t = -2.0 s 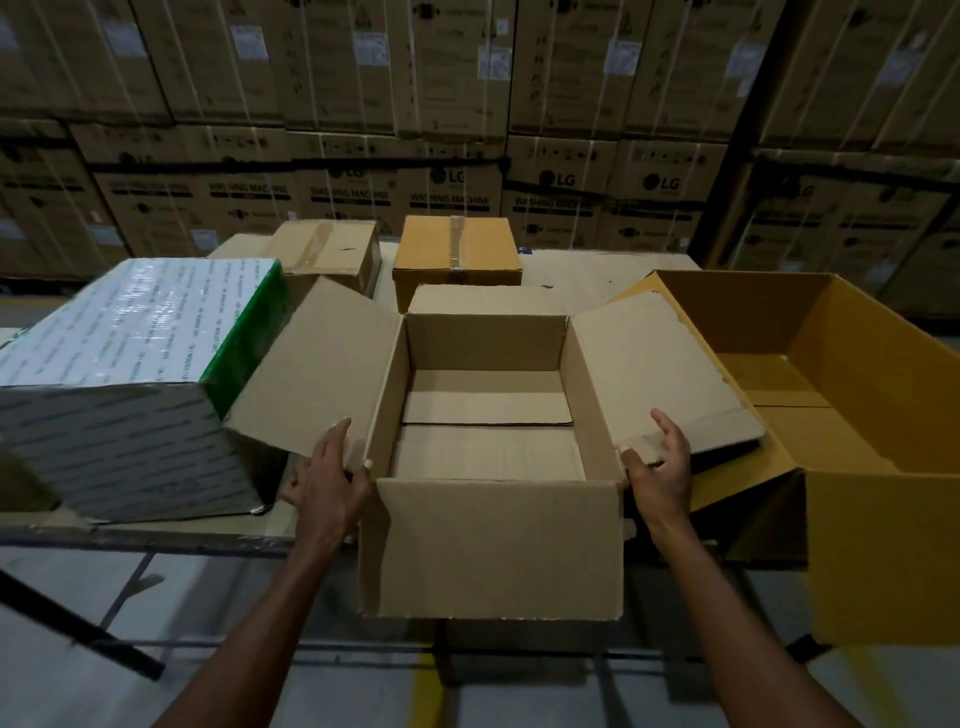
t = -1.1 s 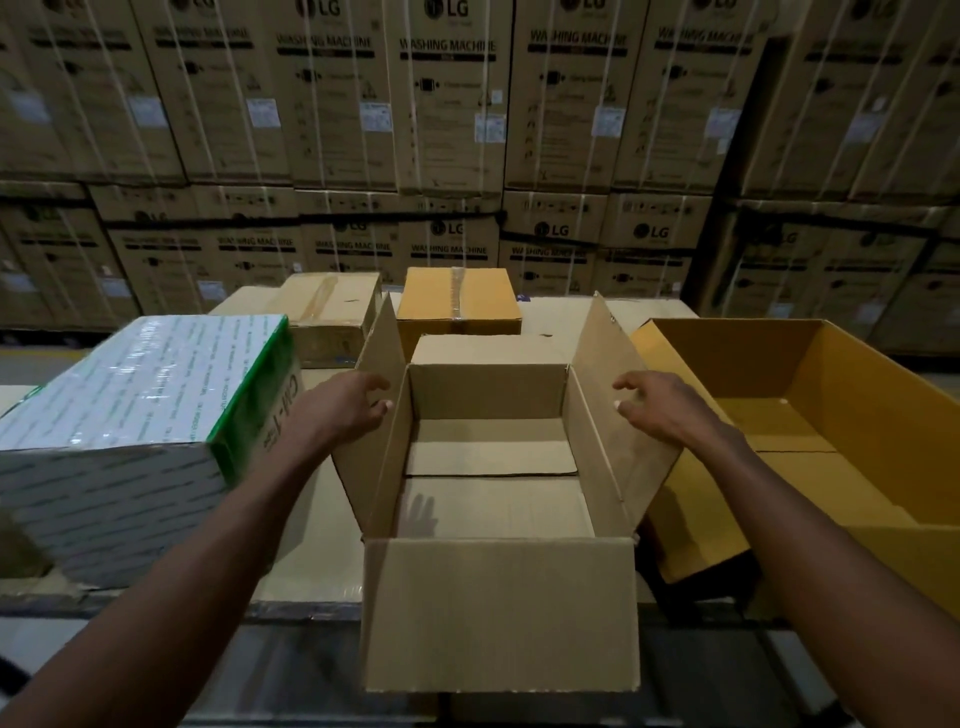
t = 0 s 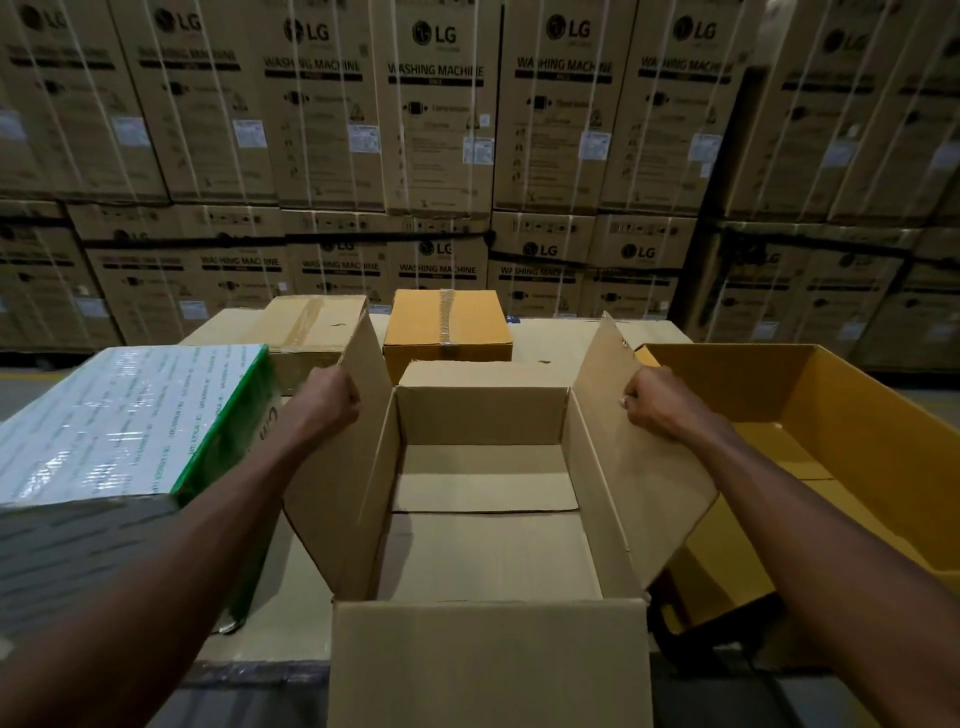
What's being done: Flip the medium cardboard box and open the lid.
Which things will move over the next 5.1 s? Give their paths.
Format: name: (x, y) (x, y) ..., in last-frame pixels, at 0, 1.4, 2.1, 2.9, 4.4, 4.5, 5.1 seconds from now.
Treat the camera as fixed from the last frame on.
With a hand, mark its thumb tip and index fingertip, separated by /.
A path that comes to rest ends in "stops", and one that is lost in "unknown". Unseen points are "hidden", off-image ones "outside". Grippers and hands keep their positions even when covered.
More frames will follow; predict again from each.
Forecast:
medium brown cardboard box: (487, 510) (669, 395) (912, 405) (867, 389) (783, 476) stops
left hand: (351, 406)/(356, 405) (506, 185)/(509, 188) (872, 210)/(864, 211) (825, 232)/(812, 231) (724, 382)/(721, 377) stops
right hand: (626, 403)/(628, 402) outside outside outside outside outside outside

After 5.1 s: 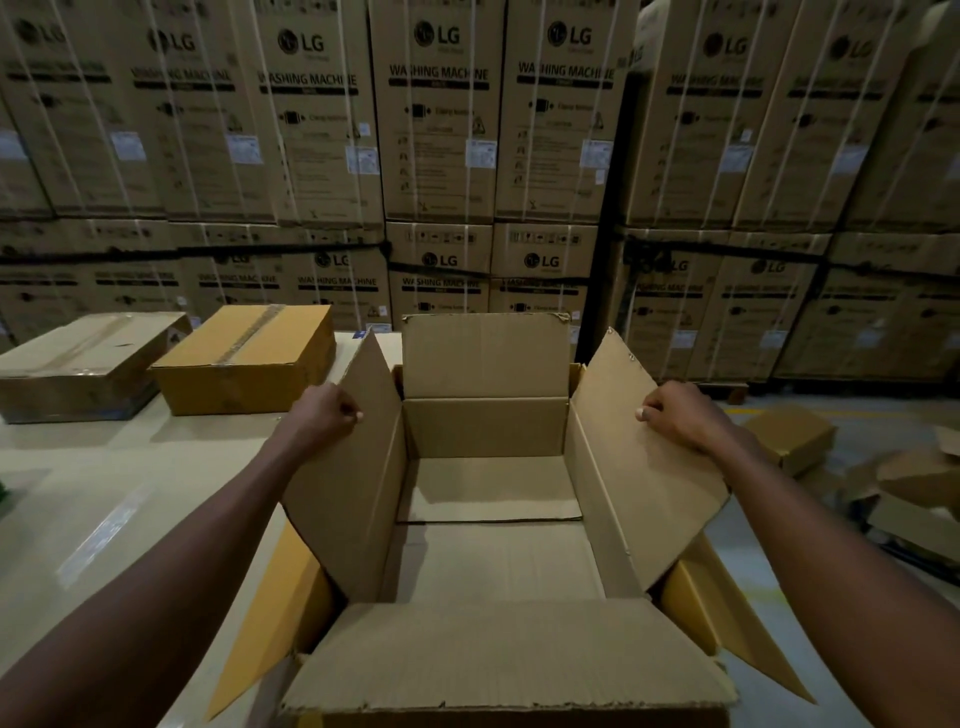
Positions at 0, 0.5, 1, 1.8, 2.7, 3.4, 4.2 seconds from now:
medium brown cardboard box: (490, 516) (490, 517) (493, 516) (390, 492) stops
left hand: (355, 414)/(356, 409) (356, 416)/(356, 412) (373, 402)/(377, 397) (304, 526)/(312, 516) outside (29, 548)/(40, 547) (150, 375)/(148, 358)
right hand: (641, 411)/(643, 427) (638, 409)/(641, 424) (633, 395)/(631, 405) (531, 469)/(521, 465) (15, 694)/(16, 673) (131, 525)/(136, 521) (253, 369)/(286, 353)

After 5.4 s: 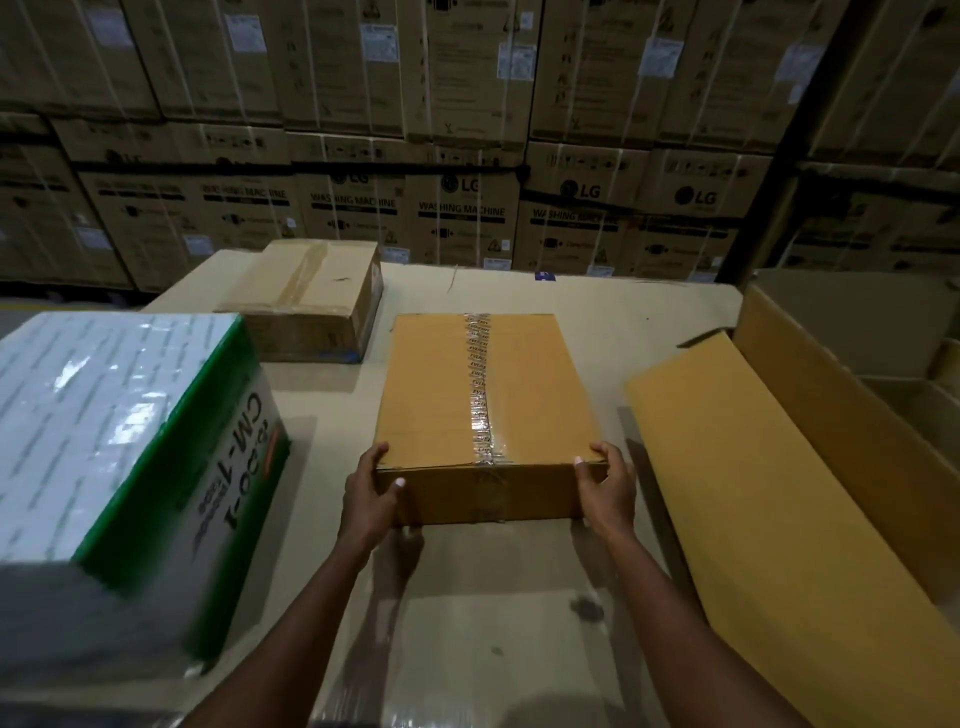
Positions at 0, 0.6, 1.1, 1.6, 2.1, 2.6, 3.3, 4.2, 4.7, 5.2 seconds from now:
orange taped cardboard box: (486, 413) (504, 525) (509, 527) (513, 471) (510, 469) (512, 461) (515, 487) (504, 543) (514, 559) (507, 572)
left hand: (399, 479)/(385, 443) (393, 657)/(333, 595) (396, 677)/(364, 632) (378, 561)/(338, 495) (403, 453)/(322, 385) (426, 491)/(359, 435) (422, 490)/(368, 446) (481, 575)/(482, 538) (516, 619)/(527, 597) (401, 502)/(386, 492)
right hand: (579, 461)/(588, 448) (632, 648)/(684, 601) (617, 659)/(660, 612) (645, 547)/(697, 478) (660, 447)/(733, 385) (622, 494)/(659, 455) (613, 486)/(664, 462) (503, 602)/(502, 555) (708, 529)/(682, 477) (701, 554)/(733, 548)

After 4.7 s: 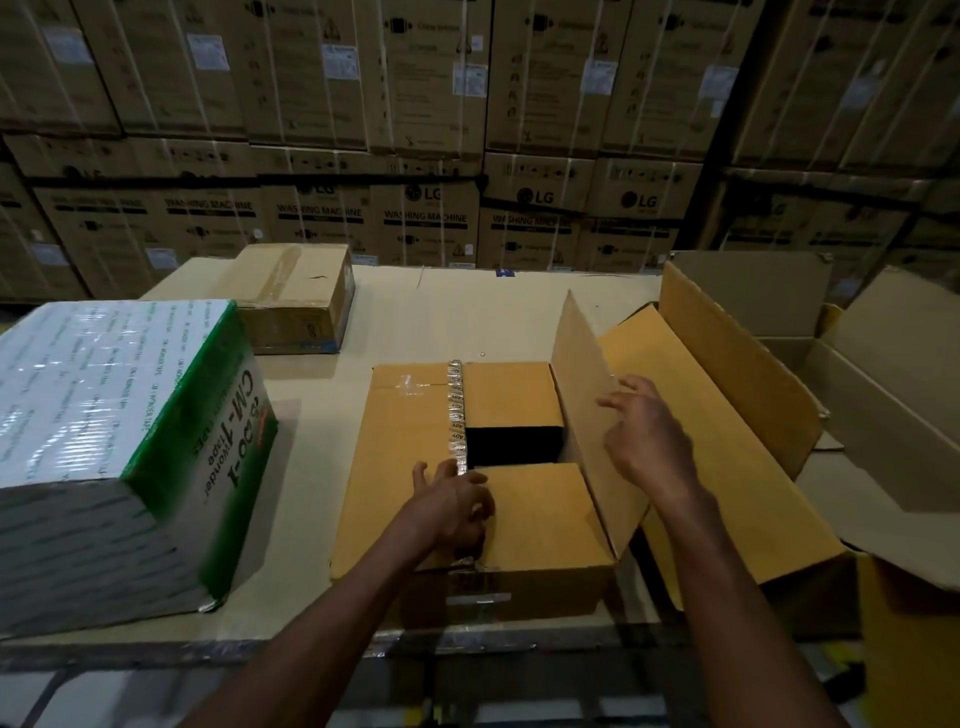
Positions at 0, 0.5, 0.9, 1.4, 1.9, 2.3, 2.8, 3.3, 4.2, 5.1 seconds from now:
orange taped cardboard box: (480, 480) (474, 487) (472, 484) (472, 480) (477, 484) (482, 502) (476, 506) (467, 487) (461, 460) (464, 467)
left hand: (483, 522)/(492, 510) (386, 423)/(373, 422) (343, 455)/(302, 441) (414, 475)/(402, 452) (417, 415)/(411, 435) (393, 506)/(386, 553) (422, 611)/(406, 622) (429, 482)/(417, 483) (424, 376)/(410, 329) (421, 397)/(409, 363)
right hand: (619, 427)/(602, 394) (622, 456)/(647, 453) (600, 475)/(635, 433) (540, 464)/(538, 445) (554, 409)/(555, 431) (576, 502)/(581, 531) (547, 590)/(558, 605) (504, 489)/(506, 473) (483, 381)/(490, 327) (493, 404)/(495, 363)

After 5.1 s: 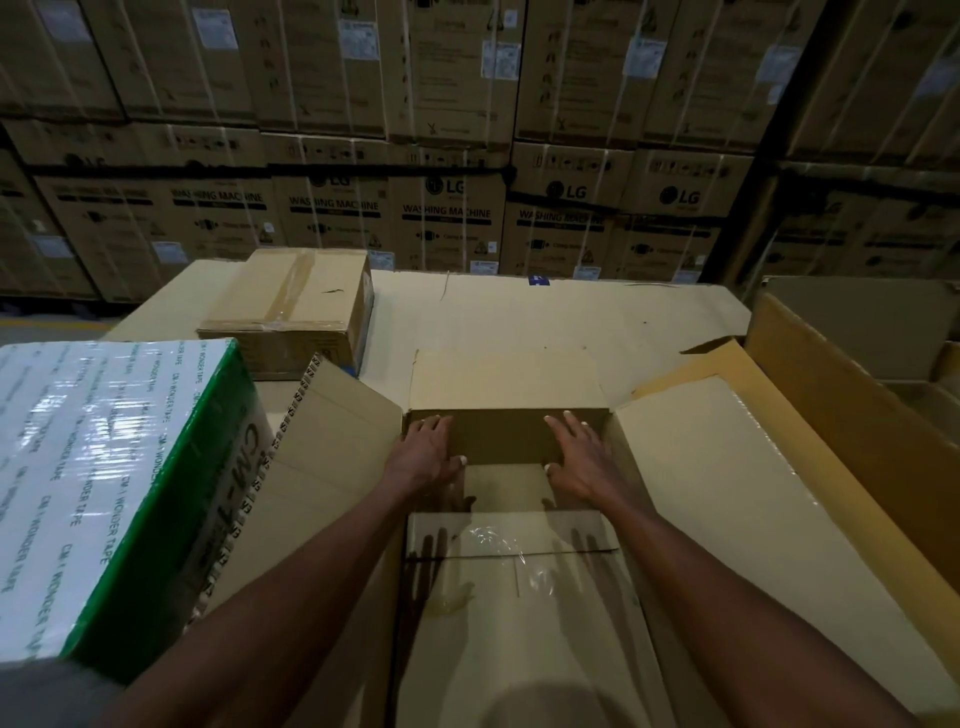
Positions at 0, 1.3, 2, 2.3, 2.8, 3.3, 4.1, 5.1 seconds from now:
orange taped cardboard box: (514, 548) (547, 619) (565, 654) (607, 722) outside hidden hidden outside
left hand: (462, 459)/(446, 413) (354, 521)/(350, 509) (381, 533)/(378, 562) (386, 572)/(379, 612) outside unknown
right hand: (549, 469)/(551, 415) (787, 522)/(769, 477) (745, 519)/(763, 561) (816, 555)/(826, 593) outside unknown

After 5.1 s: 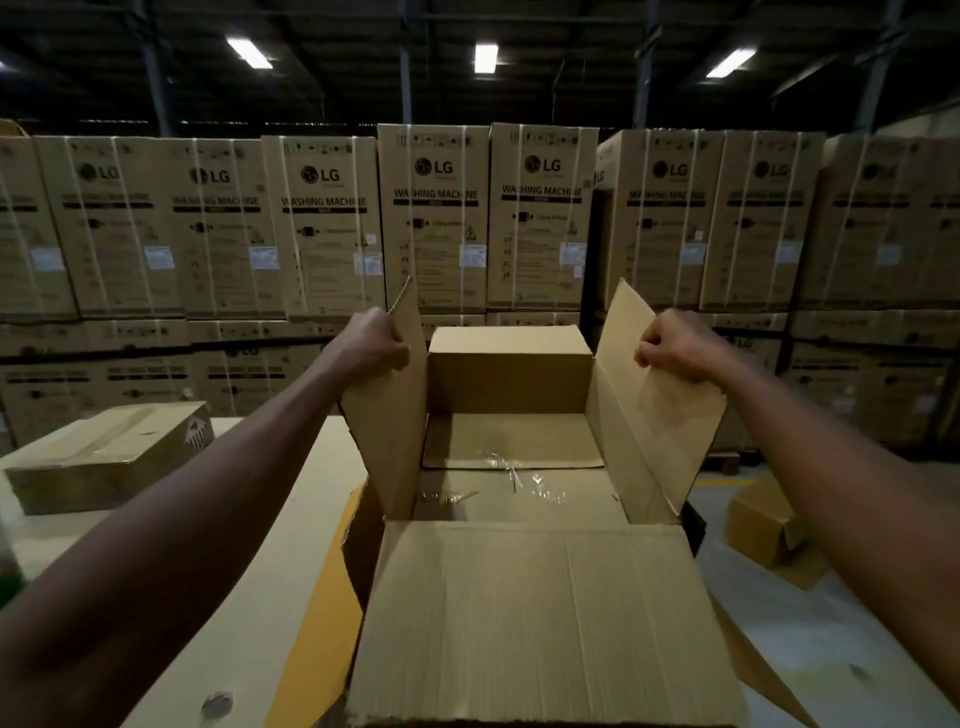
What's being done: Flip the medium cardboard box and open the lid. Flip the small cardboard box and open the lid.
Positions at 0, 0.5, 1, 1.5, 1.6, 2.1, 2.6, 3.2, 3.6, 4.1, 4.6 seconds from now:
orange taped cardboard box: (514, 465) (505, 522) (500, 552) (501, 579) (502, 581) (502, 581) (503, 579) (503, 578) (507, 567) stops
left hand: (406, 354)/(400, 358) (415, 424)/(414, 428) (416, 456)/(416, 462) (410, 499)/(411, 510) (410, 499)/(409, 509) (387, 497)/(384, 499) (393, 501)/(392, 506) (422, 493)/(416, 500) (387, 523)/(391, 527) outside outside
right hand: (639, 350)/(639, 359) (611, 405)/(613, 417) (601, 450)/(604, 464) (606, 482)/(614, 498) (608, 481)/(616, 497) (628, 496)/(628, 496) (622, 500)/(623, 500) (602, 489)/(604, 485) (532, 520)/(532, 520) (222, 647)/(213, 655) outside

